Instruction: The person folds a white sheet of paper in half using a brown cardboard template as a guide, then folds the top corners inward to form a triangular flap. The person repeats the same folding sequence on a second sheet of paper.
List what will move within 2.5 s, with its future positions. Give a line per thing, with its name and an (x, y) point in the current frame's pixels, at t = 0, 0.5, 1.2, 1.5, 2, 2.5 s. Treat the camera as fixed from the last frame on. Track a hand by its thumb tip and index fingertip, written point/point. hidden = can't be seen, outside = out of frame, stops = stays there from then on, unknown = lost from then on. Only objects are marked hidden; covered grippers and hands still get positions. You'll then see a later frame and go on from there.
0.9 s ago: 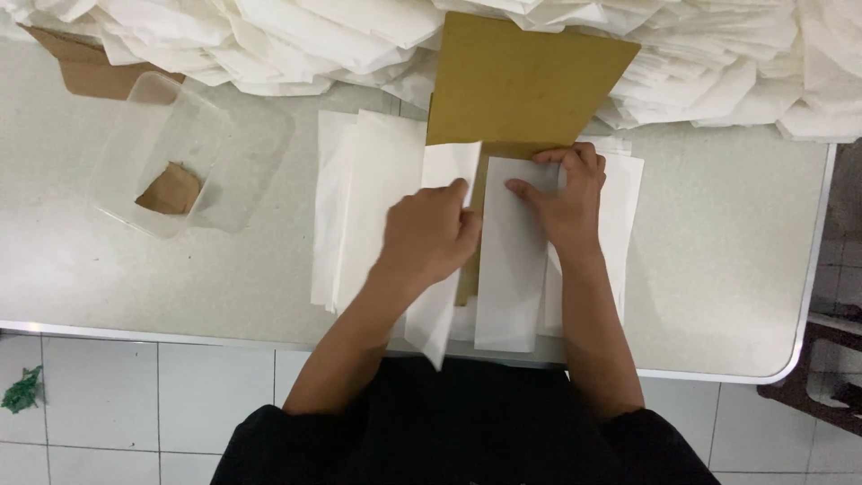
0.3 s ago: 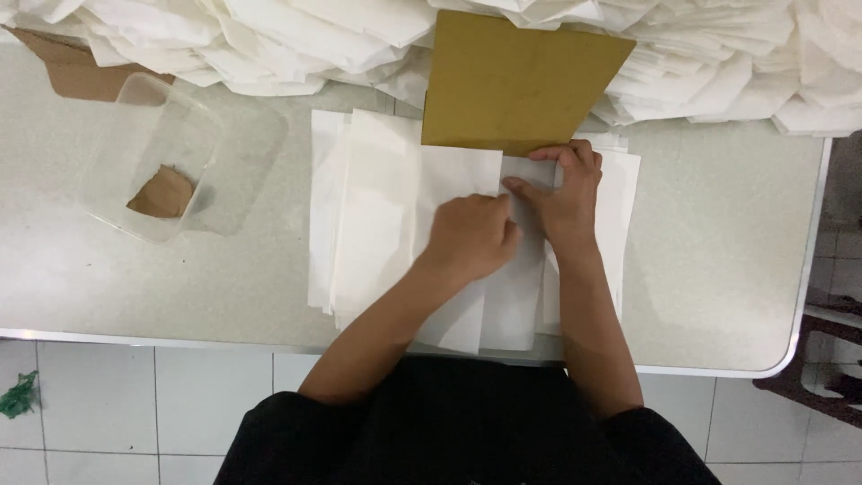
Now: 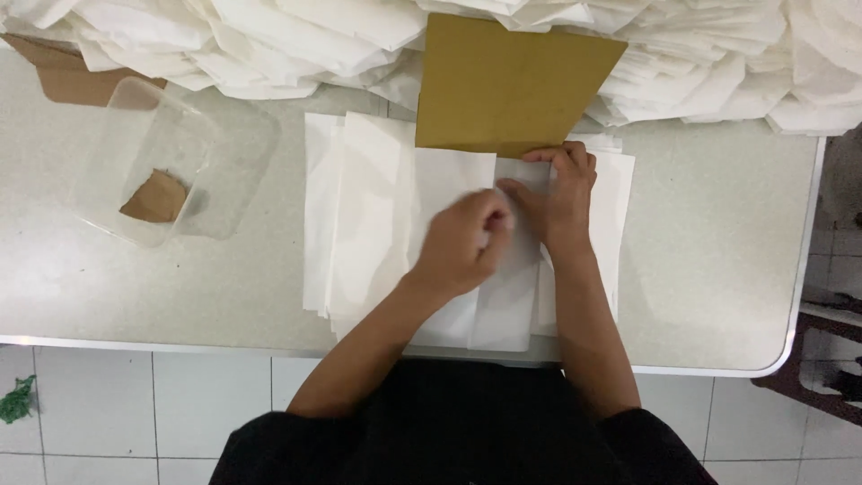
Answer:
left hand: (504, 223)/(506, 221) (476, 229)/(473, 181) (448, 204)/(442, 188) (410, 162)/(405, 163) (406, 183)/(405, 185) (400, 188)/(399, 190)
right hand: (501, 184)/(527, 165) (501, 181)/(525, 164) (496, 166)/(529, 164) (498, 168)/(529, 166) (496, 168)/(529, 163) (490, 168)/(530, 162)

